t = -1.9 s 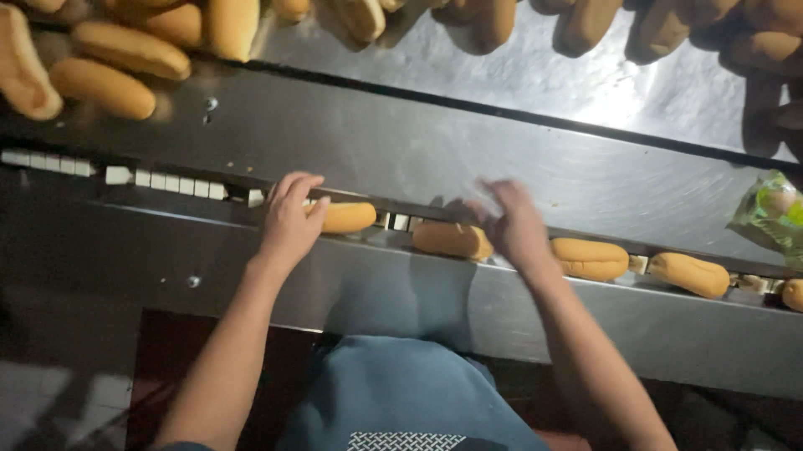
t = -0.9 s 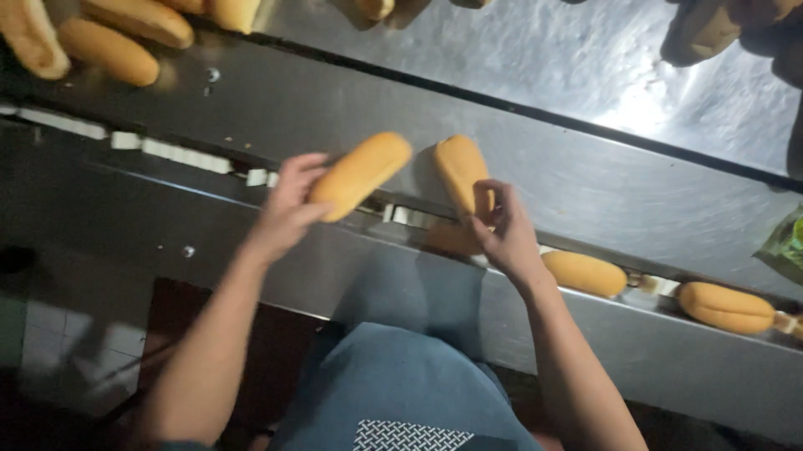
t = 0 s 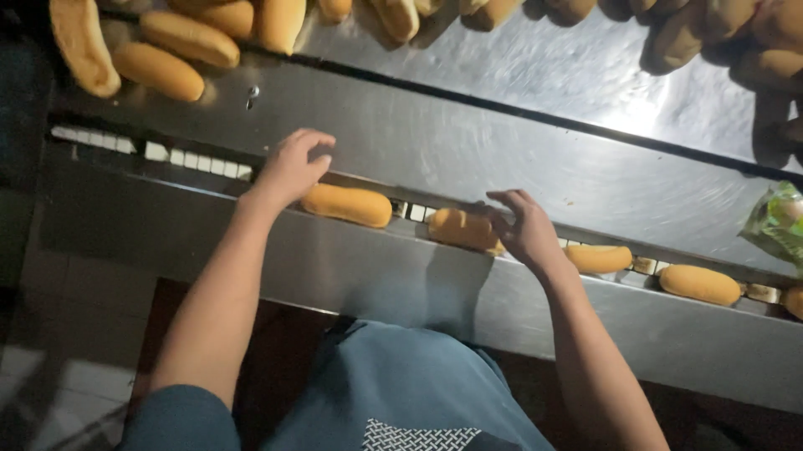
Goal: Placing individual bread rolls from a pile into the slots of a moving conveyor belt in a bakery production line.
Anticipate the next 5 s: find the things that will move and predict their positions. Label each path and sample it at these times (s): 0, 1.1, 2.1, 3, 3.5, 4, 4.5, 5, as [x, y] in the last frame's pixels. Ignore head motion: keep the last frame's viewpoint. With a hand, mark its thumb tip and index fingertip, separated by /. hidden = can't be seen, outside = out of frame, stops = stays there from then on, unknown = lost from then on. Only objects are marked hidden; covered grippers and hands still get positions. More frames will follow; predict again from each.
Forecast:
golden bread roll: hidden hidden [455, 200] [663, 269] [740, 318] stops
golden bread roll: hidden hidden [481, 192] [715, 286] outside stops
golden bread roll: hidden hidden [445, 171] [445, 171] [445, 171] [467, 195] [469, 236] [705, 288]
golden bread roll: hidden hidden [492, 167] [492, 167] [492, 167] [550, 224] [566, 253] outside
golden bread roll: hidden hidden hidden hidden [462, 163] [462, 163] [462, 163] [497, 175]
golden bread roll: hidden hidden [502, 120] [502, 120] [502, 120] [502, 120] [502, 120] [545, 185]
left hand: [325, 161]/[333, 145] outside [454, 199]/[422, 144] [489, 228]/[461, 211] [495, 242]/[491, 215] [460, 212]/[442, 180] [444, 241]/[447, 214] [460, 196]/[455, 157]
right hand: [491, 219]/[485, 194] outside [474, 214]/[483, 199] [611, 265]/[608, 251] [536, 221]/[537, 191] [573, 232]/[558, 226] [562, 251]/[583, 238] [542, 222]/[549, 197]

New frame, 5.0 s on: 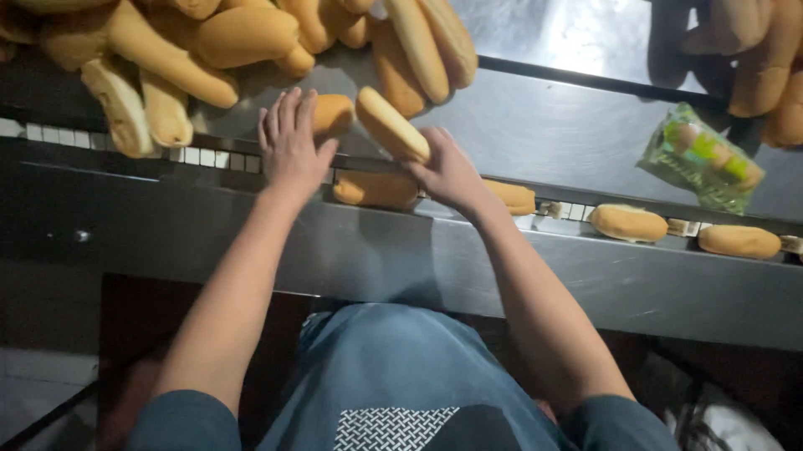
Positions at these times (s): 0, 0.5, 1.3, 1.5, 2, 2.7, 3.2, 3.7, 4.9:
golden bread roll: [326, 115] [245, 160] [214, 183] [259, 232] stops
golden bread roll: [391, 124] [376, 181] [413, 242] [413, 242] [413, 242] [413, 242] [413, 242] [413, 242] hidden
golden bread roll: [118, 108] [118, 108] [118, 108] [118, 108] [112, 101] [183, 164] [78, 167] [162, 165] [368, 225]
golden bread roll: [166, 110] [166, 110] [166, 110] [166, 110] [172, 108] [229, 192] [301, 227] [289, 185] [501, 227]
golden bread roll: [398, 71] [398, 71] [398, 71] [393, 58] [382, 129] [311, 177] [624, 240] stops
golden bread roll: [419, 48] [419, 48] [419, 48] [419, 48] [419, 48] [419, 48] [419, 48] [419, 48] [232, 130]
golden bread roll: [453, 41] [453, 41] [453, 41] [453, 41] [453, 41] [453, 41] [453, 41] [453, 41] [381, 156]
left hand: [333, 146]/[318, 102] [246, 185]/[233, 135] [296, 192]/[300, 161] [295, 177]/[290, 143] [181, 136]/[159, 96] [188, 188]/[196, 150] [76, 180]/[97, 155] [180, 156]/[185, 141] [259, 139]/[245, 115]
right hand: [411, 168]/[419, 140] [390, 200]/[388, 166] [399, 161]/[405, 127] [387, 109]/[398, 77] [390, 163]/[395, 128] [274, 200]/[291, 170] [331, 232]/[326, 200] [331, 204]/[324, 173] [398, 193]/[409, 147]

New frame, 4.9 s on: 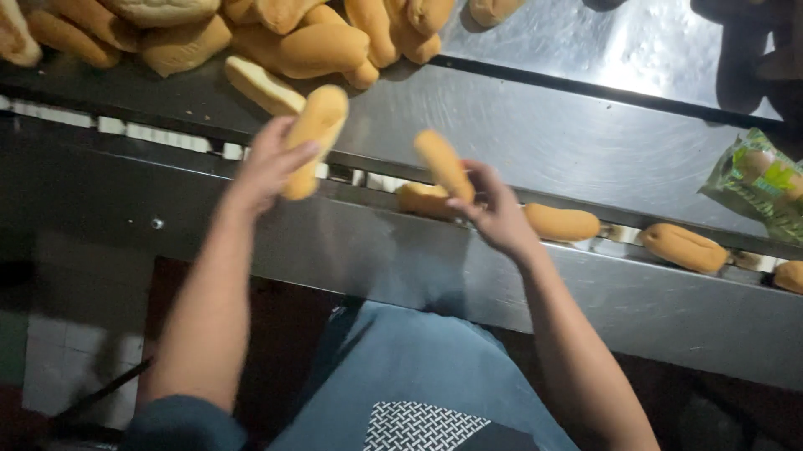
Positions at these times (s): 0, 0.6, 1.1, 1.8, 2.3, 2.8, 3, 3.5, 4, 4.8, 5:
golden bread roll: [314, 138] [193, 182] [188, 176] [188, 176] [188, 176] [188, 176] [188, 176] [188, 176] [188, 176] hidden hidden
golden bread roll: [444, 167] [320, 199] [389, 219] [389, 219] [389, 219] [389, 219] [389, 219] [389, 219] hidden hidden hidden
long golden bread roll: [265, 85] [265, 85] [252, 92] [99, 144] [86, 160] [238, 152] [313, 177] stops
golden bread roll: [322, 50] [322, 50] [305, 56] [301, 73] [283, 183] [445, 207] stops
golden bread roll: hidden hidden hidden hidden [360, 74] [360, 74] [360, 74] [363, 79] [136, 135] [226, 166] [322, 167]
golden bread roll: hidden [285, 32] [285, 32] [285, 32] [285, 32] [285, 32] [357, 34] [394, 62] [258, 165] [329, 191] [329, 191]
golden bread roll: hidden hidden hidden [341, 113] [341, 113] [341, 113] [341, 113] [341, 113] [341, 113] [299, 99] [331, 93]
left hand: [321, 145]/[307, 123] [254, 167]/[258, 152] [290, 133]/[284, 83] [97, 140]/[123, 124] [139, 144]/[157, 135] [271, 176]/[255, 141] [339, 132]/[313, 99] [374, 61]/[350, 49] [117, 119]/[121, 124] [225, 148]/[222, 152] [320, 162]/[295, 152]
right hand: [448, 203]/[461, 159] [379, 208]/[378, 195] [346, 87]/[326, 39] [344, 109]/[356, 96] [359, 206]/[354, 165] [400, 140]/[411, 101] [387, 94]/[413, 48] [418, 90]/[427, 81] [322, 198]/[326, 163] [323, 137]/[342, 114] [354, 118]/[386, 90]

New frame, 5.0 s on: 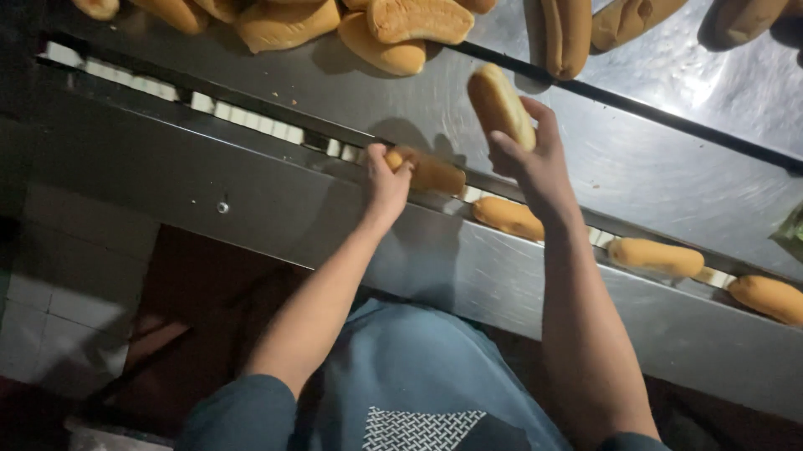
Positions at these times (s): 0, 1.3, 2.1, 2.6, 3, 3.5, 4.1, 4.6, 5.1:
golden bread roll: [427, 172] [692, 264] [692, 264] [692, 264] hidden hidden hidden hidden hidden
golden bread roll: [501, 108] [562, 218] [562, 218] [562, 218] [562, 218] [562, 218] [562, 218] hidden hidden
golden bread roll: [287, 24] [323, 106] [465, 191] stops
golden bread roll: [566, 36] [566, 36] [515, 137] [365, 165] [385, 170] [720, 266] stops
golden bread roll: hidden outside outside [291, 20] [207, 58] [232, 91] [328, 148] [517, 181] [517, 181]
golden bread roll: hidden hidden hidden hidden [284, 49] [287, 55] [416, 182] [591, 208] [591, 208]
dented bread roll: [635, 19] [635, 19] [635, 19] [635, 19] [635, 19] [635, 19] [635, 19] [635, 19] [634, 46]
golden bread roll: hidden hidden hidden hidden hidden hidden hidden [746, 23] [711, 18]
left hand: [411, 162]/[384, 149] [298, 145]/[298, 98] [356, 79]/[346, 34] [291, 34]/outside [201, 61]/[221, 54] [217, 86]/[246, 98] [313, 147]/[315, 131] [588, 66]/[598, 13] [610, 74]/[627, 32]
right hand: [491, 130]/[519, 104] [514, 97]/[548, 71] [527, 175]/[539, 139] [393, 195]/[391, 157] [392, 181]/[394, 142] [314, 104]/[330, 87] [451, 204]/[447, 179] [715, 29]/[758, 26] [675, 74]/[703, 47]

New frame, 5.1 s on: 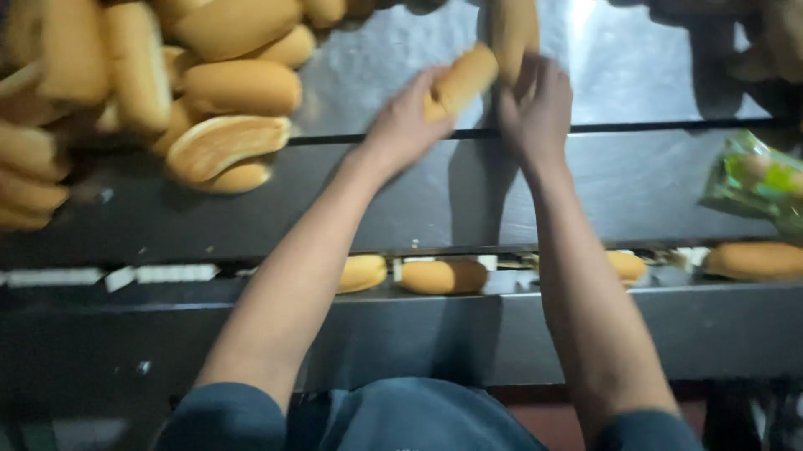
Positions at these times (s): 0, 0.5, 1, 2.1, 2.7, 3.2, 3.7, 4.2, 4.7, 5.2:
dented bread roll: [460, 81] [114, 325] [160, 303] [534, 335] [534, 335] [534, 335] [534, 335] [534, 335] [534, 335] hidden
golden bread roll: [514, 38] [243, 310] [252, 309] [383, 376] [383, 376] [383, 376] [383, 376] hidden hidden hidden
golden bread roll: hidden hidden hidden [26, 323] [119, 327] [229, 347] stops
golden bread roll: hidden hidden hidden [278, 220] [228, 315] [384, 330] stops
golden bread roll: [227, 145] [227, 145] [227, 145] [227, 145] [227, 145] [227, 145] [280, 185] [87, 303] [189, 285] [248, 285]
golden bread roll: hidden hidden hidden [377, 92] [377, 92] [377, 92] [352, 129] [141, 355] [170, 346] outside
left hand: [443, 122]/[442, 75] [130, 345]/[113, 301] [157, 305]/[163, 280] [135, 278]/[125, 249] [161, 297]/[160, 274] [275, 212]/[250, 163] [272, 210]/[258, 183] [45, 302]/[46, 293] [174, 278]/[158, 267] [203, 101]/[117, 61]
right hand: [512, 97]/[527, 62] [307, 316]/[287, 276] [319, 305]/[301, 275] [324, 235]/[324, 194] [288, 309]/[271, 274] [363, 163]/[354, 120] [397, 159]/[396, 118] [258, 321]/[231, 286] [299, 305]/[288, 274] [269, 67]/[244, 8]

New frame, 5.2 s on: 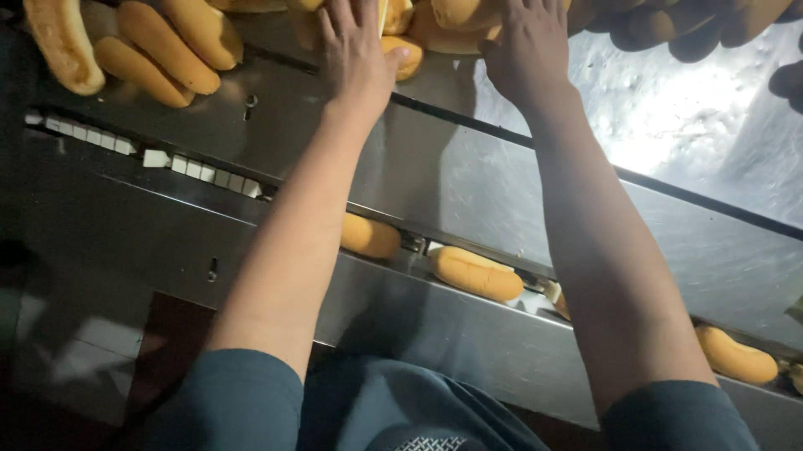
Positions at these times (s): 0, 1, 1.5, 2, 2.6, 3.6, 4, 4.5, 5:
golden bread roll: hidden outside [98, 377] [112, 297] [327, 245] [417, 324] stops
golden bread roll: hidden outside [313, 290] [399, 249] [435, 266] [578, 348] stops
golden bread roll: [467, 13] [327, 226] [406, 283] [406, 283] [406, 283] [406, 283] hidden hidden hidden
pale-sided bread roll: hidden [425, 128] [425, 128] [425, 128] [425, 128] [309, 167] [248, 207] [310, 223] [310, 223]
golden bread roll: hidden [397, 75] [397, 75] [397, 75] [397, 75] [421, 213] [367, 242] [447, 266] [447, 266]
long pale-edged bread roll: hidden [258, 74] [258, 74] [258, 74] [258, 74] [258, 74] [258, 74] [258, 74] [288, 141]
left hand: [405, 48]/outside [73, 186]/[94, 133] [289, 281]/[310, 225] [219, 198]/[220, 186] [356, 248]/[356, 222] [301, 160]/[296, 142] [247, 220]/[253, 189] [291, 118]/[255, 77] [299, 157]/[284, 138]
right hand: [487, 41]/outside [340, 243]/[339, 217] [339, 275]/[346, 252] [407, 250]/[437, 226] [440, 251]/[448, 218] [419, 242]/[438, 210] [384, 258]/[382, 230] [465, 160]/[473, 119] [474, 128]/[492, 99]

